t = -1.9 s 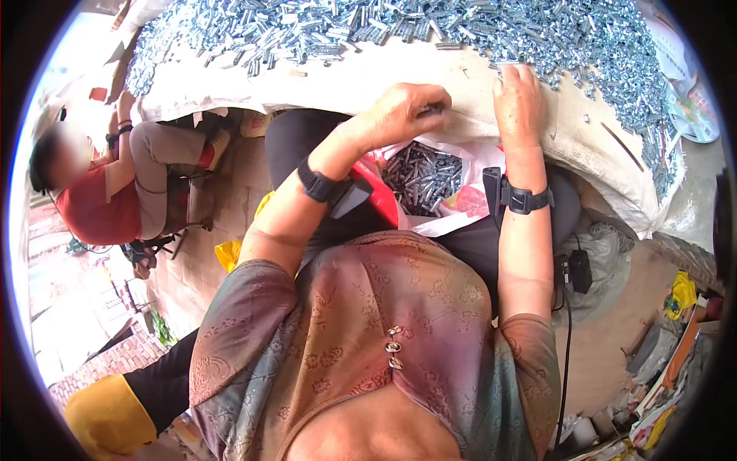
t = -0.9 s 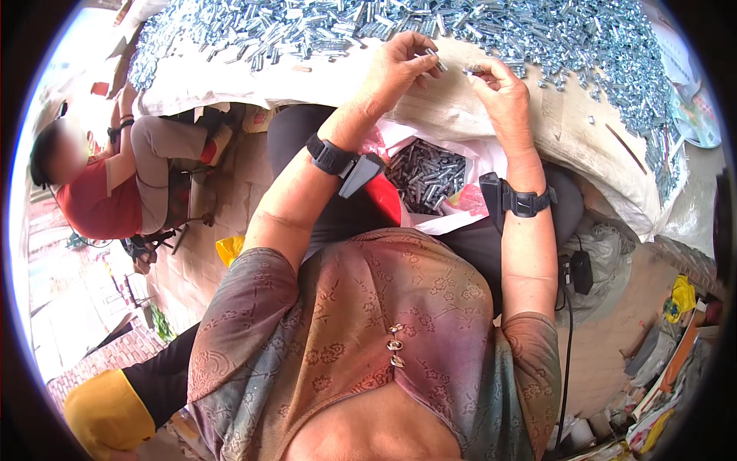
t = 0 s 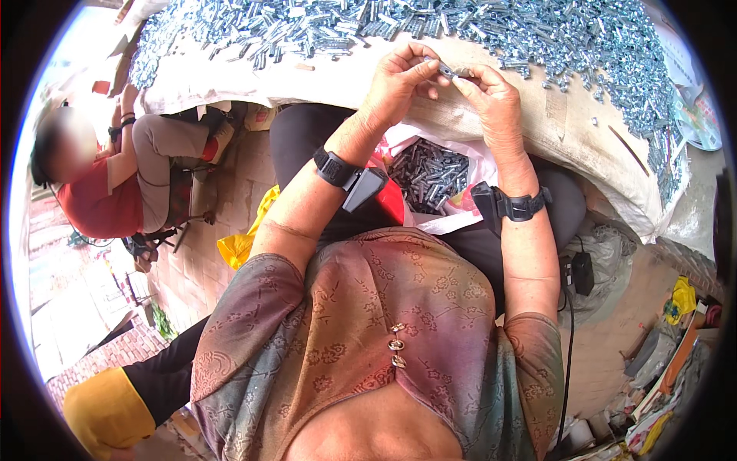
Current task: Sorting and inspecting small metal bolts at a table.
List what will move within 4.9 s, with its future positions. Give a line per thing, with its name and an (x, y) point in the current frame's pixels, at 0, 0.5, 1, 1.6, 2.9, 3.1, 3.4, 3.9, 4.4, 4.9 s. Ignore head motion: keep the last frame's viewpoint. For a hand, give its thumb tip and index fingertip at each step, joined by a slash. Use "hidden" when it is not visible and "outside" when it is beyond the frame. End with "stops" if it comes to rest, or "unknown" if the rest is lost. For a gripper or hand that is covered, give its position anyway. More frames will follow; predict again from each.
metal sleeve: (441, 67) (453, 82) hidden hidden hidden hidden hidden hidden hidden hidden
metal sleeve: hidden hidden hidden hidden hidden hidden hidden (430, 70) (429, 69) (438, 114)
small metal bolt: hidden hidden hidden hidden hidden hidden (486, 70) (459, 68) (448, 74) hidden
left hand: (433, 63)/(438, 59) (459, 85)/(463, 80) (508, 63)/(511, 55) (439, 59)/(441, 58) (420, 38)/(419, 34) (421, 29)/(414, 23) (415, 46)/(412, 40) (431, 76)/(431, 68) (434, 73)/(432, 70) (450, 117)/(452, 103)
right hand: (456, 81)/(458, 70) (523, 86)/(526, 76) (519, 80)/(520, 72) (463, 81)/(466, 68) (491, 73)/(490, 60) (489, 75)/(486, 62) (489, 72)/(488, 64) (457, 74)/(461, 59) (450, 87)/(452, 77) (511, 75)/(518, 63)

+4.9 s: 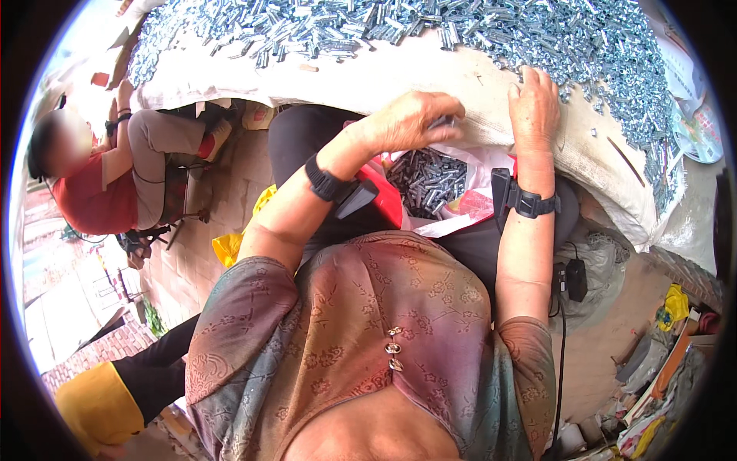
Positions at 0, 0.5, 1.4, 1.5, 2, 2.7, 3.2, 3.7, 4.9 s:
small metal bolt: hidden (509, 79) (465, 79) (460, 79) (458, 79) hidden hidden hidden hidden
small metal bolt: hidden hidden hidden hidden hidden hidden (509, 77) (461, 76) (453, 92)
left hand: (453, 124)/(455, 110) (439, 43)/(451, 38) (436, 65)/(439, 63) (435, 65)/(438, 64) (429, 66)/(435, 62) (448, 82)/(451, 75) (445, 45)/(453, 41) (425, 70)/(427, 62) (442, 88)/(442, 80)
right hand: (514, 84)/(521, 72) (510, 83)/(512, 72) (456, 86)/(461, 70) (454, 86)/(459, 71) (455, 84)/(457, 73) (515, 84)/(521, 74) (507, 78)/(511, 75) (456, 83)/(460, 70) (451, 99)/(452, 86)

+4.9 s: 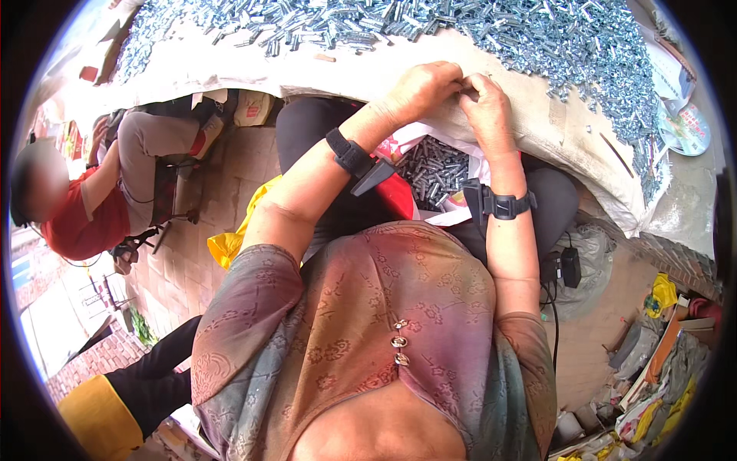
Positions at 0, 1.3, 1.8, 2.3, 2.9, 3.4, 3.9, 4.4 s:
metal sleeve: hidden (434, 57) (441, 68) (443, 75) hidden hidden hidden hidden
small metal bolt: hidden (502, 64) (470, 71) (462, 78) hidden hidden hidden hidden
metal sleeve: hidden hidden hidden hidden hidden hidden (429, 58) (440, 70)
small metal bolt: hidden hidden hidden hidden hidden (512, 68) (500, 79) (484, 80)
left hand: (458, 85)/(458, 78) (427, 59)/(426, 54) (437, 75)/(437, 65) (445, 82)/(443, 74) (457, 92)/(458, 88) (420, 33)/(415, 30) (420, 59)/(422, 54) (434, 77)/(435, 67)
right hand: (464, 96)/(465, 84) (510, 72)/(506, 61) (468, 77)/(473, 65) (464, 85)/(466, 74) (510, 79)/(519, 70) (510, 73)/(516, 70) (497, 83)/(502, 74) (479, 87)/(480, 76)

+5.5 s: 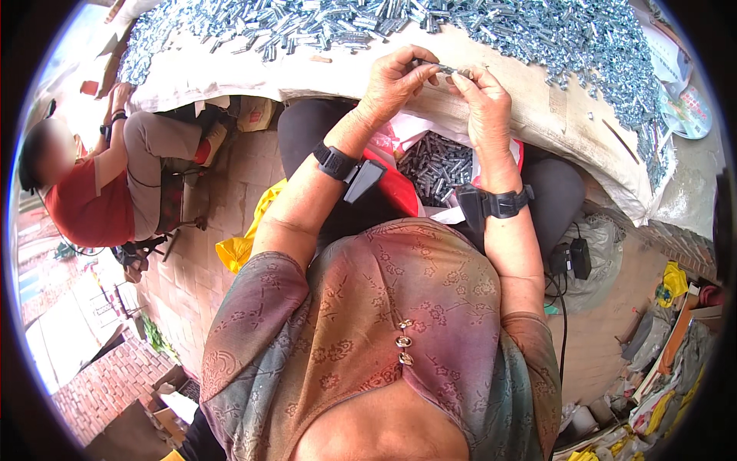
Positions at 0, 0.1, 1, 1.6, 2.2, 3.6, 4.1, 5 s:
left hand: (436, 69)/(435, 65) (439, 70)/(438, 64) (431, 63)/(433, 61) (434, 73)/(437, 68) (435, 74)/(437, 73) (430, 21)/(429, 10) (452, 30)/outside (433, 52)/(437, 46)
right hand: (457, 78)/(455, 76) (454, 82)/(455, 77) (459, 74)/(462, 66) (458, 78)/(450, 77) (459, 83)/(454, 80) (519, 67)/(527, 57) (496, 67)/(498, 56) (489, 72)/(494, 67)

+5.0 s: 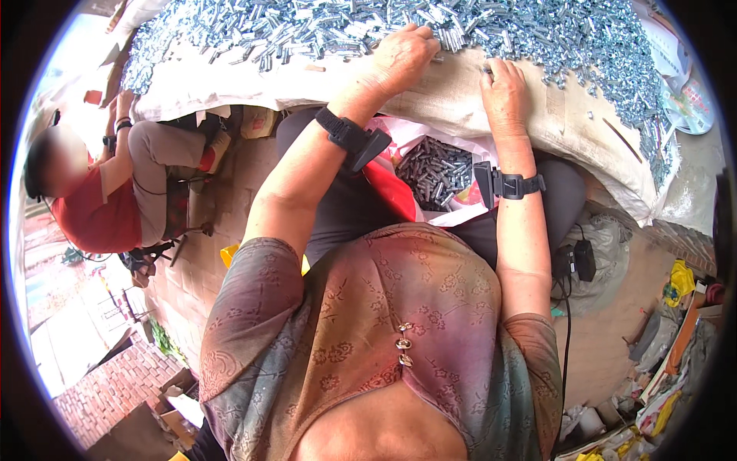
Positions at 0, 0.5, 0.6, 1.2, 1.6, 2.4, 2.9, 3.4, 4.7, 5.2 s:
metal sleeve: (436, 60) (433, 66) (433, 69) (436, 76) hidden hidden hidden hidden hidden hidden
small metal bolt: (487, 70) (479, 72) (473, 74) (457, 78) (466, 94) hidden hidden hidden hidden hidden
small metal bolt: hidden hidden hidden hidden hidden hidden (479, 70) (459, 78) hidden hidden
left hand: (428, 56)/(431, 50) (429, 71)/(432, 63) (430, 76)/(432, 65) (440, 81)/(439, 76) (450, 91)/(453, 84) (423, 37)/(432, 30) (422, 66)/(425, 59) (428, 81)/(431, 71) (450, 103)/(455, 97) (425, 45)/(426, 42)
right hand: (485, 74)/(490, 69) (474, 79)/(478, 70) (468, 80)/(471, 70) (455, 84)/(458, 70) (460, 97)/(459, 76) (497, 65)/(493, 59) (483, 78)/(479, 67) (454, 84)/(458, 72) (503, 68)/(505, 58) (500, 68)/(501, 62)

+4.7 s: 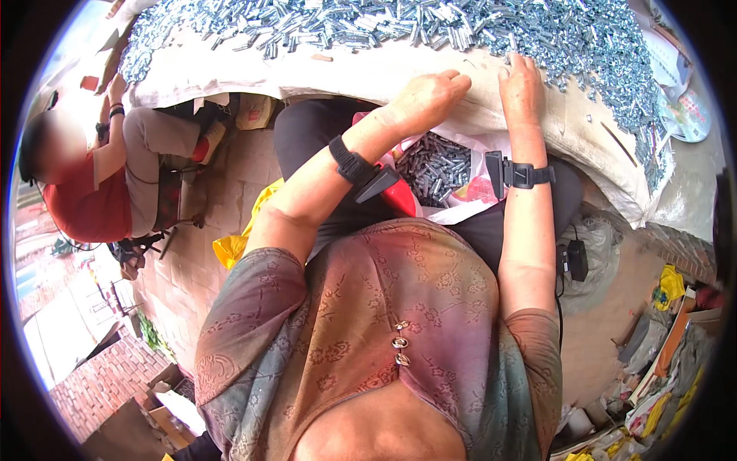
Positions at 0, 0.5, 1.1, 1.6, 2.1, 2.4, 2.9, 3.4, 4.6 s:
small metal bolt: hidden (501, 66) (470, 71) (462, 75) (461, 78) hidden hidden hidden hidden
metal sleeve: hidden hidden hidden hidden hidden hidden hidden (450, 55) (448, 72)
small metal bolt: hidden hidden hidden hidden hidden hidden (539, 80) (491, 74) (463, 76)
left hand: (455, 100)/(460, 94) (432, 42)/(433, 38) (427, 65)/(428, 57) (434, 76)/(434, 71) (439, 75)/(441, 70) (447, 91)/(455, 85) (442, 53)/(446, 50) (439, 55)/(446, 49) (443, 75)/(445, 68)
right hand: (506, 68)/(509, 59) (503, 69)/(504, 62) (466, 80)/(469, 65) (459, 81)/(461, 71) (458, 84)/(460, 71) (485, 94)/(489, 83) (535, 83)/(537, 77) (489, 80)/(492, 69) (460, 81)/(462, 72)

